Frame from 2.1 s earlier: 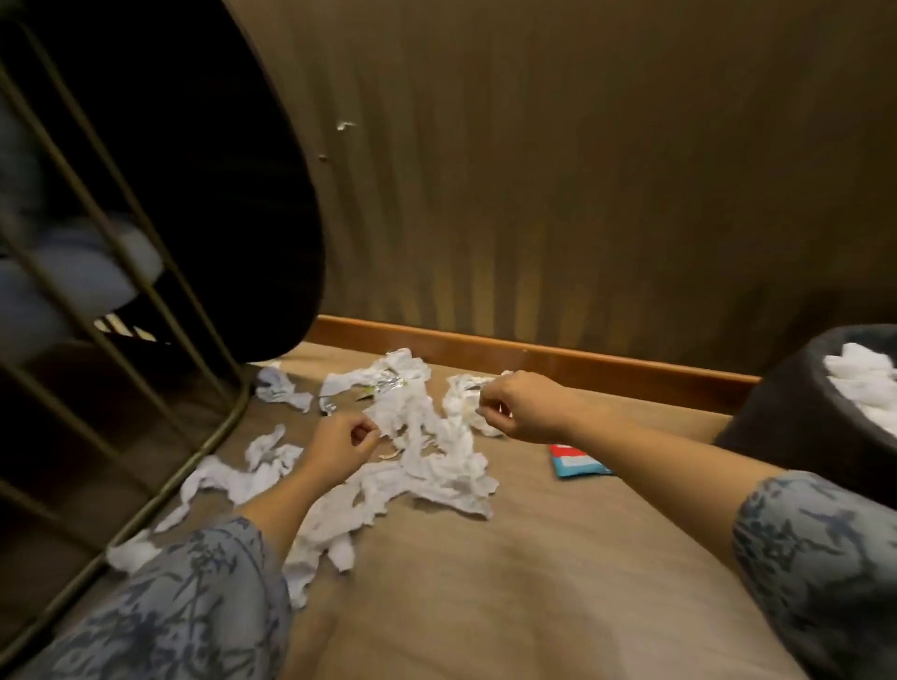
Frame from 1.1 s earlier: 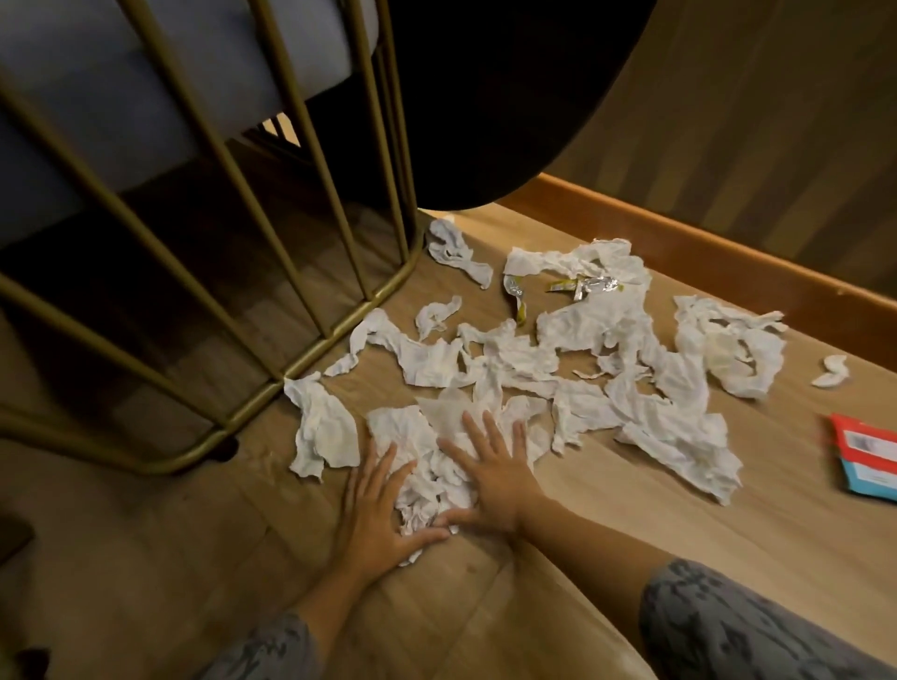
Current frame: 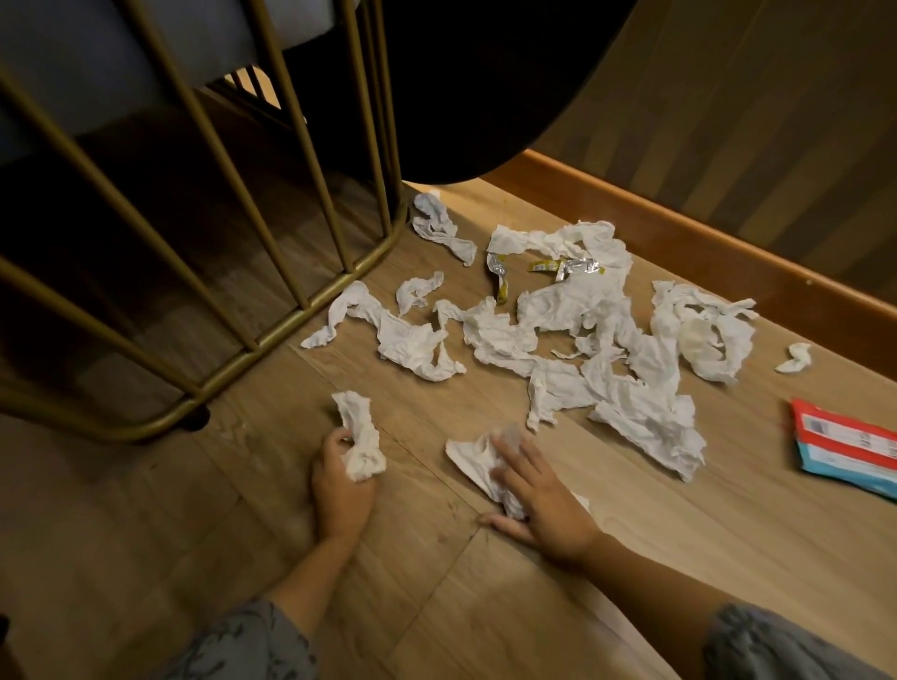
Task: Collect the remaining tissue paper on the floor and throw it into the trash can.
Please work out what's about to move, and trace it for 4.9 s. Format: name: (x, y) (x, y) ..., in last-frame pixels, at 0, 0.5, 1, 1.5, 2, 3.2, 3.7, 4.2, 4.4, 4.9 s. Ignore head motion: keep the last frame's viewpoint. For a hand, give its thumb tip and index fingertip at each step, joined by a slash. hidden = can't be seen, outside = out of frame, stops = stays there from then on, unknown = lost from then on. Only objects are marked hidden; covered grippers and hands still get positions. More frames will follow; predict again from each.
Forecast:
crumpled white tissue: (360, 446) (400, 434) (684, 298) outside outside hidden hidden hidden hidden hidden
crumpled white tissue: (486, 467) (531, 444) (881, 312) outside outside hidden hidden hidden hidden hidden
crumpled white tissue: (563, 304) (563, 304) (563, 304) (563, 304) (563, 304) (563, 304) (563, 304) (528, 363) (515, 341) (534, 351)
crumpled white tissue: (649, 414) (649, 414) (649, 414) (649, 414) (649, 414) (649, 414) (649, 414) (575, 417) (627, 388) (611, 353)
left hand: (383, 468)/(353, 440) (413, 446)/(396, 427) (694, 323)/(654, 315) outside outside (565, 277)/(573, 278) (559, 387)/(552, 325) (500, 375)/(529, 343) (480, 320)/(508, 305) (541, 381)/(537, 371)
right hand: (483, 513)/(487, 475) (513, 436)/(507, 420) (875, 259)/(811, 308) outside outside (666, 317)/(664, 295) (587, 367)/(646, 370) (579, 422)/(587, 406) (636, 399)/(644, 373) (551, 384)/(575, 350)

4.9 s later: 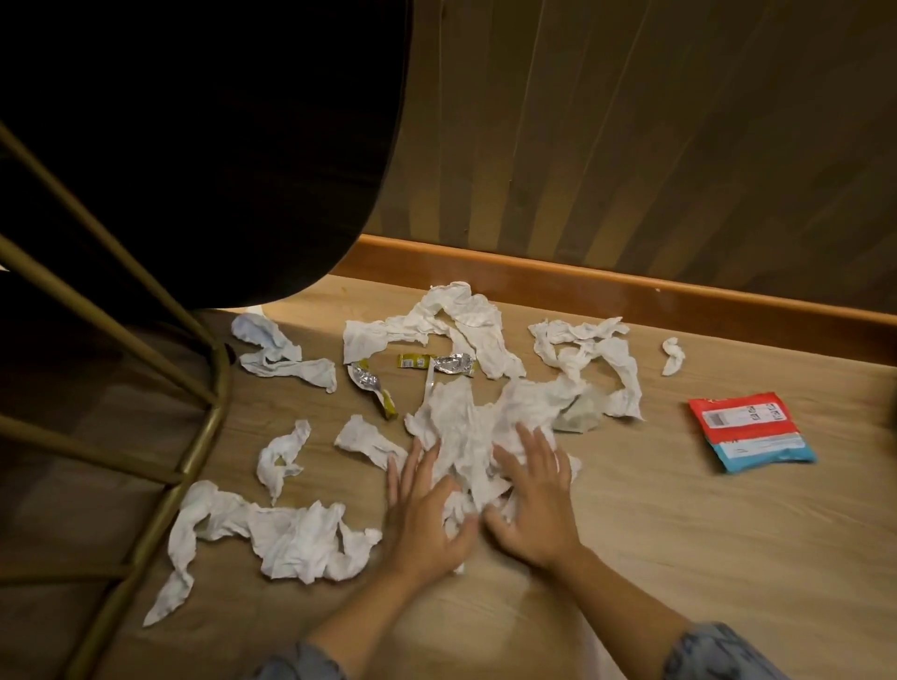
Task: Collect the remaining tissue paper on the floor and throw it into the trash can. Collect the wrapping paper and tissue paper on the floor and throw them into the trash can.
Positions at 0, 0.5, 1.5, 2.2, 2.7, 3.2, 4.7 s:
crumpled white tissue: (446, 449) (436, 485) (454, 449) (677, 252) outside outside hidden
crumpled white tissue: (526, 435) (561, 490) (549, 479) outside outside outside hidden
yellow foil wrapper: (437, 363) (440, 430) (494, 480) (447, 428) stops
left hand: (473, 511)/(463, 494) (437, 500)/(423, 452) (487, 478)/(473, 430) (812, 267)/(828, 248) outside outside (367, 485)/(312, 460)
right hand: (484, 507)/(490, 451) (553, 520)/(575, 474) (548, 498)/(545, 442) outside outside outside (487, 457)/(474, 407)

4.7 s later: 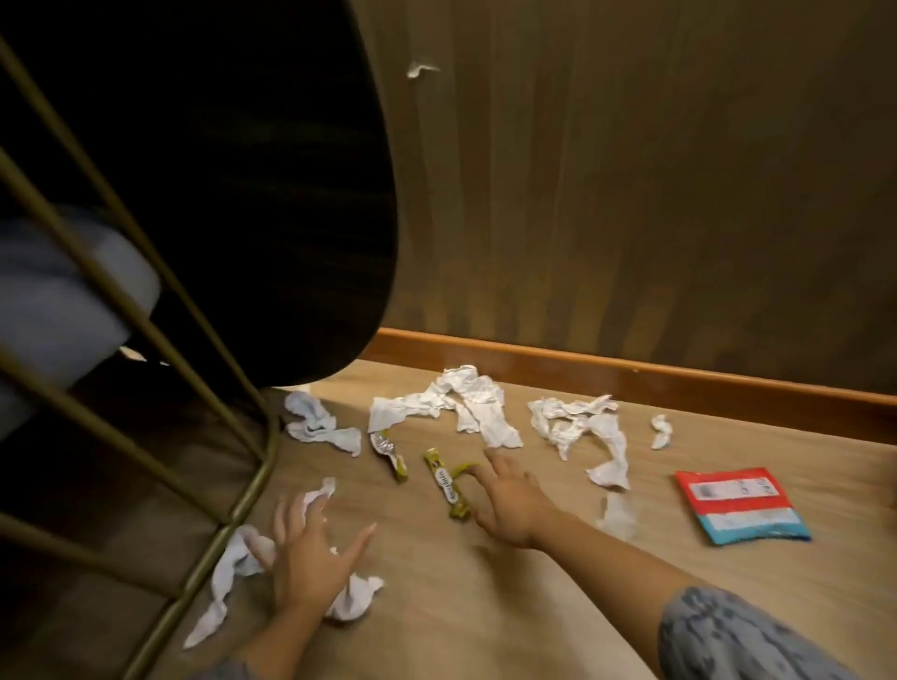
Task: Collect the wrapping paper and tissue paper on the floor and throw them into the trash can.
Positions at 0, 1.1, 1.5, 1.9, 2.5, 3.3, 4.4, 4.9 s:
long white tissue strip: (287, 568) (349, 558) (323, 467) (340, 439) (345, 447) (381, 474) (443, 503) (493, 384)
twisted white tissue: (320, 423) (320, 423) (320, 423) (311, 414) (332, 436) hidden hidden hidden
arched white tissue strip: (462, 395) (462, 395) (462, 395) (462, 395) (451, 391) (450, 431) (479, 518) (578, 395)
yellow foil wrapper: (447, 484) (439, 536) hidden hidden hidden (449, 496) (476, 518) (591, 400)
yellow foil wrapper: (388, 454) (388, 454) (380, 448) (391, 488) (479, 411) (466, 432) hidden hidden
left hand: (372, 531)/(331, 508) (379, 552)/(368, 558) (313, 443)/(326, 465) (349, 451)/(340, 440) (354, 459)/(352, 432) (387, 488)/(383, 473) (446, 518)/(466, 503) (519, 391)/(508, 385)
right hand: (474, 510)/(466, 467) (425, 533)/(434, 548) (395, 464)/(370, 441) (383, 518)/(381, 507) (480, 419)/(467, 388) (431, 506)/(455, 438) (460, 508)/(456, 472) (568, 401)/(579, 394)

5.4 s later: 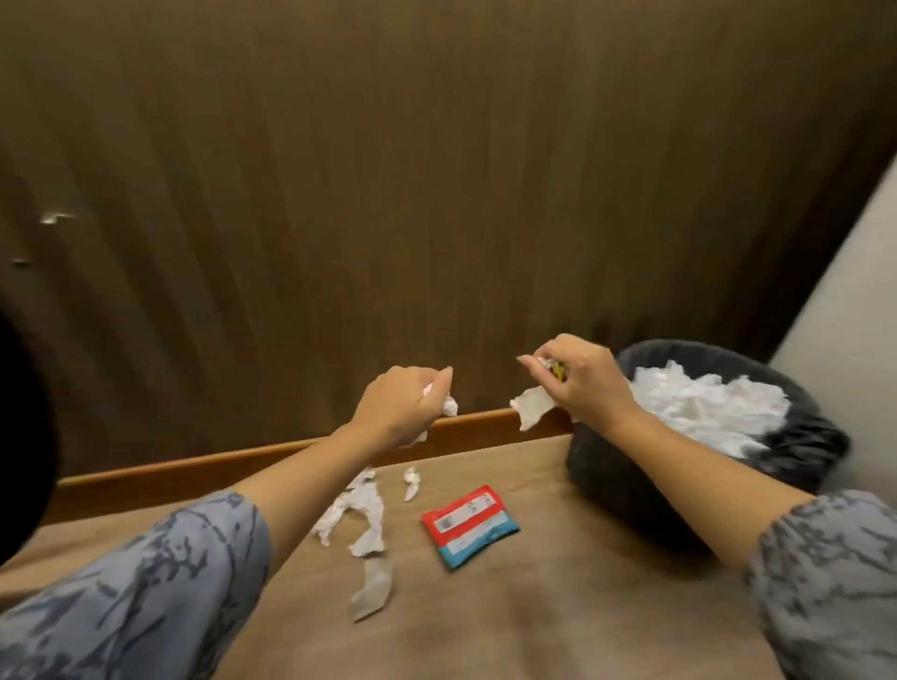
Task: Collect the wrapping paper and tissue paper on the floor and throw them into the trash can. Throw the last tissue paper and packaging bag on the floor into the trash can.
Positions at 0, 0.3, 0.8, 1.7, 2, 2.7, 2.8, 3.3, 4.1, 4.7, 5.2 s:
long white tissue strip: (444, 405) (604, 361) (668, 394) hidden hidden hidden hidden hidden hidden hidden hidden
arched white tissue strip: (534, 402) (720, 348) (723, 398) hidden hidden hidden hidden hidden hidden hidden hidden
yellow foil wrapper: (556, 369) (768, 328) (749, 357) (722, 399) (722, 399) (722, 399) (722, 399) (722, 399) (722, 399) hidden hidden
curled white tissue: (356, 510) (356, 510) (356, 510) (356, 510) (356, 510) (335, 506) (336, 509) (362, 527) (429, 417) (627, 351) (678, 411)
red and blue packaging bag: (469, 526) (469, 526) (469, 526) (469, 526) (464, 527) (441, 527) (431, 525) (446, 561) (511, 435) (722, 368) (692, 434)
left hand: (451, 367)/(444, 406) (623, 353)/(620, 345) (702, 414)/(679, 373) (378, 518)/(390, 499) (398, 595)/(397, 527) (345, 498)/(328, 494) (343, 503)/(319, 483) (359, 541)/(352, 533) (443, 405)/(426, 403) (616, 349)/(620, 352) (692, 406)/(664, 382)
right hand: (525, 361)/(534, 365) (737, 302)/(736, 322) (715, 410)/(714, 386) (463, 496)/(476, 457) (431, 560)/(456, 486) (392, 501)/(411, 501) (382, 500)/(394, 480) (395, 529)/(412, 532) (512, 392)/(509, 384) (766, 344)/(761, 328) (708, 422)/(714, 397)

